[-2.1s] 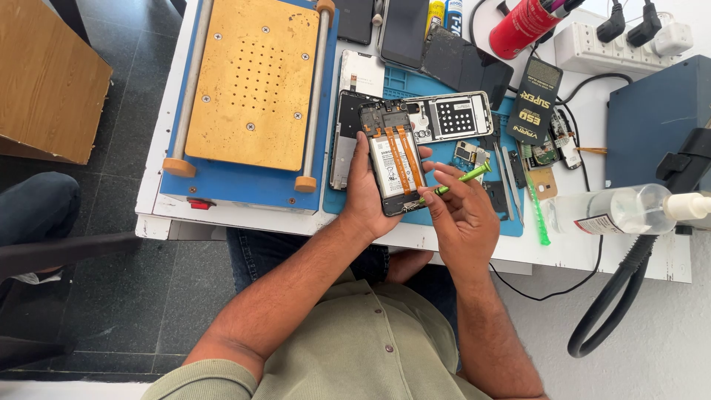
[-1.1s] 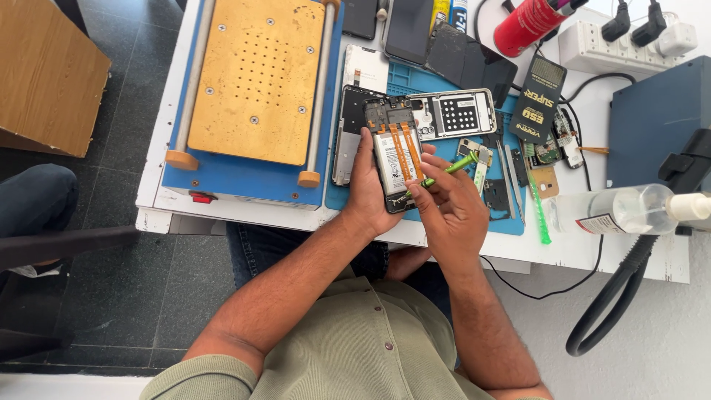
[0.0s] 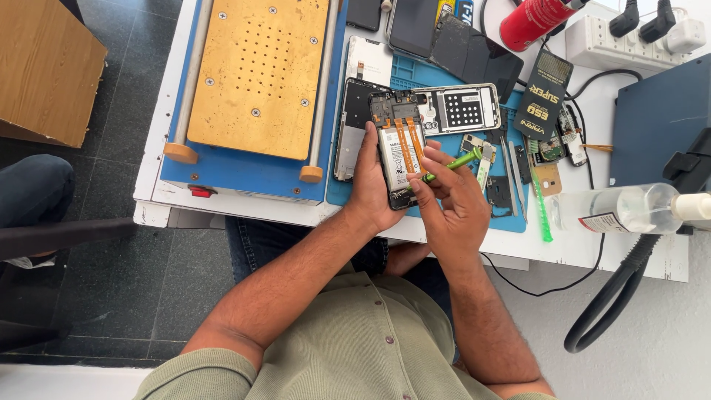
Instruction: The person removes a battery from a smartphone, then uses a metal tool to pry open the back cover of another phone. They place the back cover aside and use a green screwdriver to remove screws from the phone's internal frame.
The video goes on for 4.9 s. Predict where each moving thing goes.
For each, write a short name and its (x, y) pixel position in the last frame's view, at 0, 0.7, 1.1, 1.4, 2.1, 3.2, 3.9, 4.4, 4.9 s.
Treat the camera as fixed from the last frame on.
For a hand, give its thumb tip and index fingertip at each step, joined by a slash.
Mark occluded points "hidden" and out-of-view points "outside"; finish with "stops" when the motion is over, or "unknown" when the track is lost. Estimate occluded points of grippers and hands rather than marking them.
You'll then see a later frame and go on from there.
opened smartphone with battery and orange flex cables: (400, 149) (401, 148) (414, 152) (378, 218) (379, 209) (381, 204) (378, 201) (406, 170) (401, 171)
green screwdriver: (450, 167) (449, 181) (502, 161) (518, 153) (518, 106) (511, 72) (523, 83) (490, 193) (480, 215)
small black speaker cover: (403, 199) (403, 198) (418, 203) (361, 269) (364, 258) (368, 253) (367, 250) (404, 219) (403, 220)
left hand: (364, 124)/(420, 125) (365, 125)/(420, 126) (376, 123)/(434, 125) (362, 177)/(399, 192) (357, 172)/(403, 192) (354, 168)/(402, 184) (347, 165)/(399, 181) (377, 149)/(424, 148) (369, 153)/(417, 150)
right hand: (413, 181)/(425, 158) (418, 193)/(466, 156) (469, 171)/(483, 154) (480, 167)/(492, 150) (488, 128)/(495, 102) (464, 82)/(505, 35) (501, 98)/(517, 57) (462, 203)/(549, 160) (449, 219)/(524, 195)

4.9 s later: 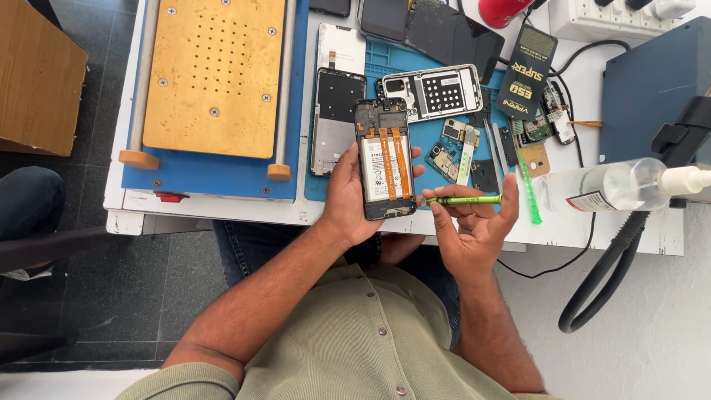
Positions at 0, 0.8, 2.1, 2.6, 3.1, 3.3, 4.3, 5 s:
green screwdriver: (467, 200) (503, 56) (469, 184) (460, 185) (469, 194) (469, 201) (450, 182) (443, 204)
right hand: (437, 206)/(510, 177) (462, 60)/(480, 25) (449, 194)/(490, 153) (440, 195)/(482, 155) (444, 202)/(490, 169) (444, 207)/(490, 179) (438, 188)/(461, 148) (413, 231)/(420, 202)

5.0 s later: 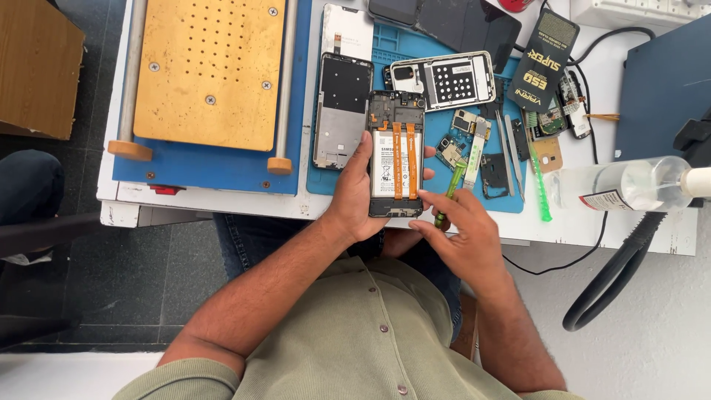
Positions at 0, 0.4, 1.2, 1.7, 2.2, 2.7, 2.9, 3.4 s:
opened smartphone with battery and orange flex cables: (397, 154) (401, 156) (397, 153) (390, 152) (381, 152) (387, 154) (388, 156) (392, 157)
green screwdriver: (450, 197) (448, 199) (465, 200) (539, 164) (513, 72) (445, 167) (426, 184) (421, 187)
small black speaker cover: (396, 208) (396, 211) (415, 228) (510, 175) (482, 70) (478, 78) stops
left hand: (363, 132)/(416, 133) (369, 135)/(421, 137) (361, 130)/(417, 133) (353, 130)/(409, 131) (348, 129)/(399, 130) (356, 134)/(404, 135) (361, 135)/(407, 137) (366, 135)/(408, 137)
right hand: (417, 224)/(426, 194) (413, 223)/(422, 201) (435, 223)/(440, 213) (498, 175)/(509, 169) (483, 84)/(488, 83) (430, 189)/(425, 178) (417, 209)/(410, 196) (414, 209)/(405, 193)

